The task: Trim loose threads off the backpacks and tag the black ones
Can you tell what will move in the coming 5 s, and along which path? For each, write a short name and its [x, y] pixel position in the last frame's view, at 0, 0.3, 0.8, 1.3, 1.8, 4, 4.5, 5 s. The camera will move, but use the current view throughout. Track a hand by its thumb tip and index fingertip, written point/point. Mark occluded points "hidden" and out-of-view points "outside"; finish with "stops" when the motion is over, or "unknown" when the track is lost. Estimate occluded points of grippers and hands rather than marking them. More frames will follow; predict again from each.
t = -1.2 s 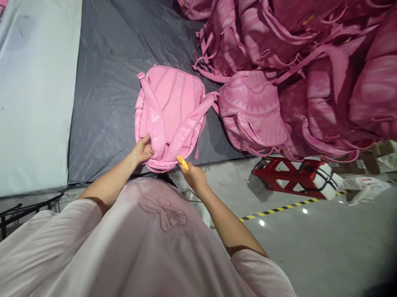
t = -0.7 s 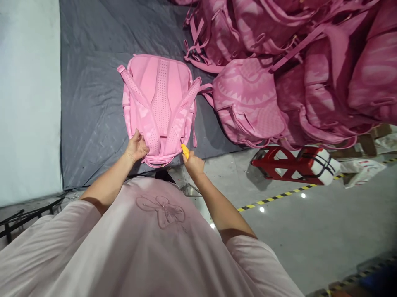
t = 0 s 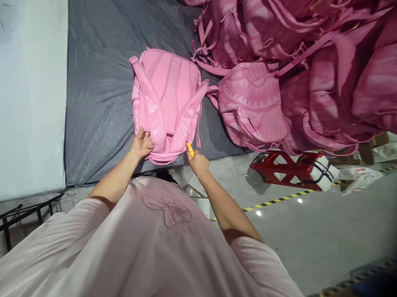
yellow air blow gun: [190, 150] [188, 152] [190, 155] [191, 148] [191, 179] [190, 181] [175, 174] [163, 169]
pink patterned backpack: [167, 104] [166, 106] [170, 103] [169, 98] [168, 98] [143, 128] [165, 132] [156, 123]
left hand: [141, 126]/[149, 128] [148, 123]/[152, 127] [142, 119]/[152, 122] [138, 119]/[153, 122] [138, 118]/[155, 121] [146, 149]/[149, 140] [175, 142]/[177, 139] [157, 115]/[157, 113]
right hand: [187, 155]/[194, 157] [185, 155]/[191, 158] [192, 147]/[184, 158] [184, 146]/[185, 152] [186, 179]/[188, 184] [189, 185]/[182, 193] unknown

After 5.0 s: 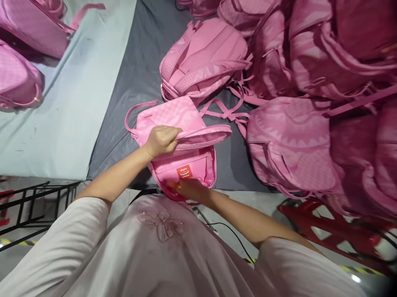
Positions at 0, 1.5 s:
yellow air blow gun: [174, 186] [187, 168]
pink patterned backpack: [177, 144] [186, 145]
left hand: [180, 138]/[181, 135] [192, 140]/[190, 141]
right hand: [182, 193]/[189, 195] [190, 170]/[197, 168]

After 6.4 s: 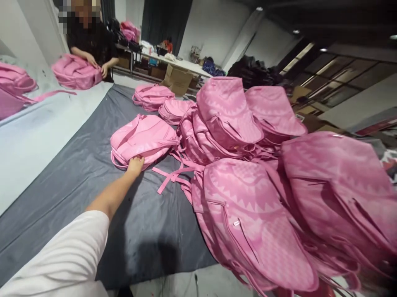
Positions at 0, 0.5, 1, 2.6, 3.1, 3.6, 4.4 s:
yellow air blow gun: hidden [182, 237] [141, 207] [189, 233] [195, 222] [174, 293] [134, 279]
pink patterned backpack: [144, 140] [124, 201] [126, 217] [124, 212] [126, 211] [126, 213] [130, 208]
left hand: [142, 165]/[144, 158] [116, 236]/[119, 212] [70, 233]/[84, 233] [120, 235]/[126, 231] [139, 258]/[143, 235] [71, 230]/[76, 230] [89, 221]/[107, 227]

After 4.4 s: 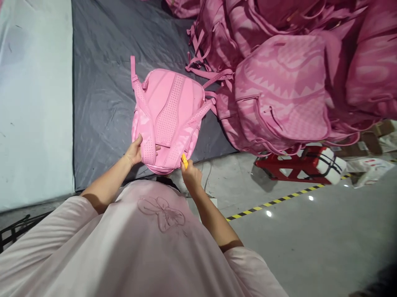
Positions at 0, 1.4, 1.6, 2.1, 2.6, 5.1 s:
yellow air blow gun: [184, 162] [196, 187] [185, 192] [187, 189] [190, 185] hidden
pink patterned backpack: [169, 120] [168, 117] [168, 117] hidden hidden [188, 130]
right hand: [183, 164]/[189, 165] [192, 189]/[195, 192] [183, 197]/[186, 198] unknown

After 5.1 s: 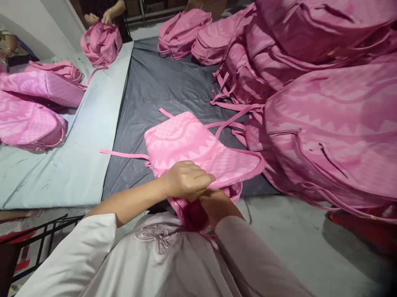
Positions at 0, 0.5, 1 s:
yellow air blow gun: hidden [221, 175] [203, 209]
pink patterned backpack: [195, 165] [175, 156] [171, 155]
left hand: [200, 175]/[205, 174] [181, 146]/[180, 146] [175, 138]/[175, 140]

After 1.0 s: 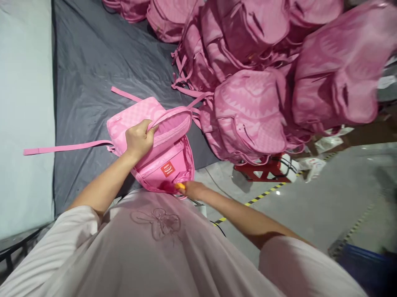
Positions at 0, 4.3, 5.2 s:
yellow air blow gun: [181, 187] [291, 136] [176, 14]
pink patterned backpack: [152, 144] [282, 113] [283, 92]
left hand: [156, 125]/[153, 128] [281, 91]/[251, 98] [139, 92]/[129, 89]
right hand: [180, 183]/[186, 183] [294, 128]/[263, 132] [182, 18]/[182, 25]

